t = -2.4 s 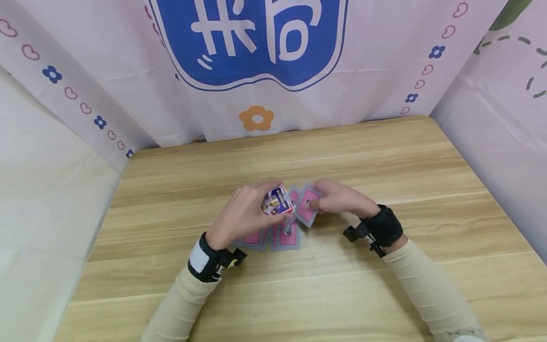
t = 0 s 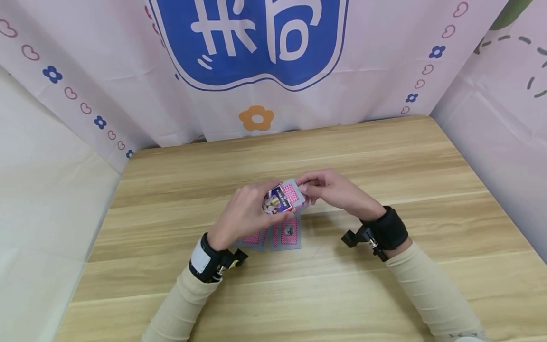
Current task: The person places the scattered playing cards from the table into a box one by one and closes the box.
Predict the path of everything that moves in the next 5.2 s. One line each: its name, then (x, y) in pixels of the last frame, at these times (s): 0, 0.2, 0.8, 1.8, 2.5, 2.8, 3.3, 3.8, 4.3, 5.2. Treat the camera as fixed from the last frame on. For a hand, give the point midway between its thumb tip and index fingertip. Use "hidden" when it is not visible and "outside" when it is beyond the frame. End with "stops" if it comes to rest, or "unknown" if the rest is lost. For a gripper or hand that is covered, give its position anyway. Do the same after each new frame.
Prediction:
pink-backed playing card: hidden hidden hidden (299, 202) (305, 181) (305, 184) (306, 188) (301, 186) (297, 188) (290, 192)
right hand: (289, 188) (288, 193) (286, 197) (300, 206) (300, 181) (300, 180) (301, 183) (295, 185) (288, 190) (293, 185)

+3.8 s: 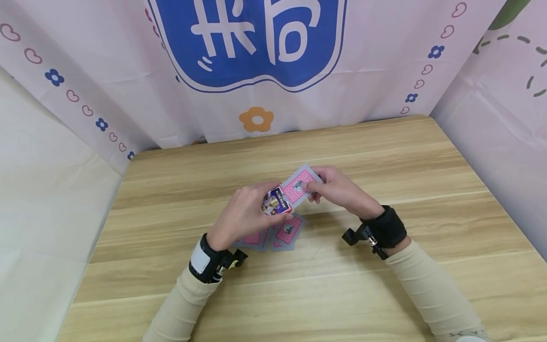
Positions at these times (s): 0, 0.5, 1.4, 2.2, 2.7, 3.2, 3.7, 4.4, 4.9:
purple playing card box: (275, 202) (274, 200) (272, 199) (277, 201) (265, 198) (229, 205) (224, 210) (221, 211) (220, 213)
pink-backed playing card: (300, 186) (295, 188) (289, 192) hidden hidden hidden hidden hidden hidden
pink-backed playing card: (289, 230) (289, 230) (289, 230) (289, 230) (289, 230) (288, 227) (289, 227) (262, 195) (249, 192)
left hand: (278, 201) (277, 199) (275, 198) (278, 202) (268, 198) (234, 201) (228, 204) (224, 207) (227, 208)
right hand: (295, 185) (288, 190) (292, 186) (284, 197) (282, 203) (284, 221) (288, 223) (261, 185) (249, 185)

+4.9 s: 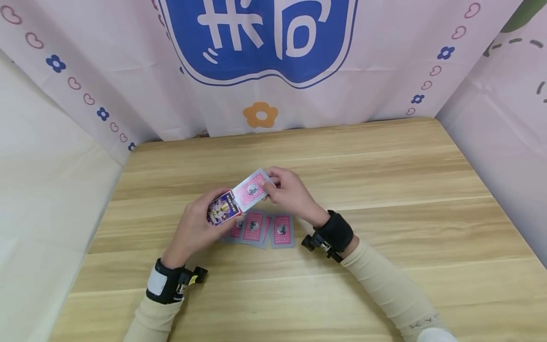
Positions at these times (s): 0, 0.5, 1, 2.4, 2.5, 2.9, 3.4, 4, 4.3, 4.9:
pink-backed playing card: (253, 189) (246, 194) (237, 197) hidden hidden hidden hidden hidden hidden hidden
pink-backed playing card: (283, 230) (283, 230) (283, 230) (283, 230) (283, 230) (285, 228) (276, 216) (262, 198) (258, 192) (246, 194)
right hand: (252, 182) (244, 188) (237, 196) (251, 209) (260, 212) (279, 222) unknown

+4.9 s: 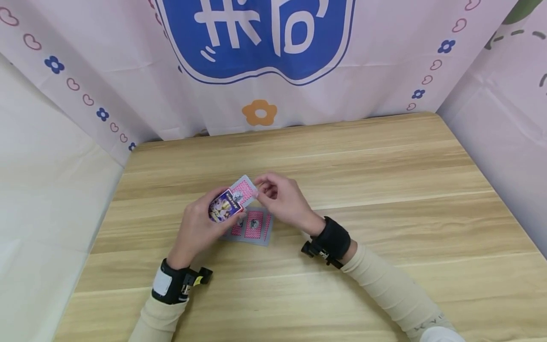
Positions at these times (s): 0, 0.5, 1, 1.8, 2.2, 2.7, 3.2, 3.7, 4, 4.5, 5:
pink-backed playing card: (254, 225) (254, 225) (254, 225) (254, 224) (256, 224) (259, 193) (256, 193) (250, 198) (243, 193) (239, 198) hidden
right hand: (247, 190) (238, 200) (235, 205) (249, 216) (256, 221) (254, 190) (252, 189) (242, 199) (246, 190) (239, 199) (238, 203)

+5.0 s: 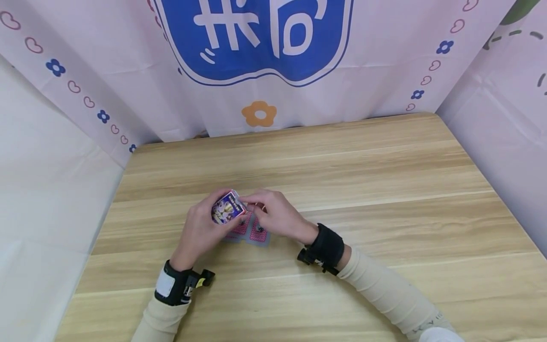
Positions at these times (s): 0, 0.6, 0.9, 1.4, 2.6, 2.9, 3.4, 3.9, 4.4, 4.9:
purple playing card box: (227, 208) (222, 204) (211, 199) (212, 199) (221, 206) (219, 205) (214, 204) (214, 204) (214, 204) (204, 200)
pink-backed playing card: (259, 232) (260, 228) (259, 227) (270, 227) (239, 179) (233, 186) (220, 194) (216, 199) hidden hidden
left hand: (231, 205) (224, 199) (213, 193) (214, 194) (227, 200) (224, 199) (219, 198) (219, 198) (218, 198) (208, 194)
right hand: (237, 204) (250, 214) (258, 228) (261, 221) (238, 173) (232, 181) (229, 186) (223, 193) (220, 198) (229, 199)

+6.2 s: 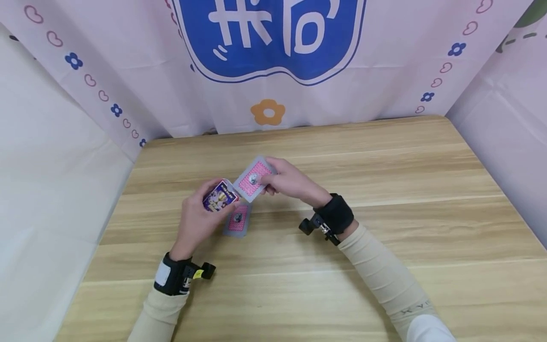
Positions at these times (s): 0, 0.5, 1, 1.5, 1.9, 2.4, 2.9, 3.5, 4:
pink-backed playing card: (254, 179) (249, 180) (235, 183) (232, 186) (228, 188) hidden hidden hidden hidden
pink-backed playing card: (238, 219) (238, 219) (238, 219) (238, 219) (238, 219) (238, 219) (237, 216) (255, 204) (255, 176)
pink-backed playing card: hidden hidden hidden hidden hidden hidden (231, 230) (244, 224) (249, 216)
right hand: (250, 176) (242, 179) (238, 179) (232, 187) (230, 191) (231, 191) (238, 214) (253, 208) (250, 171)

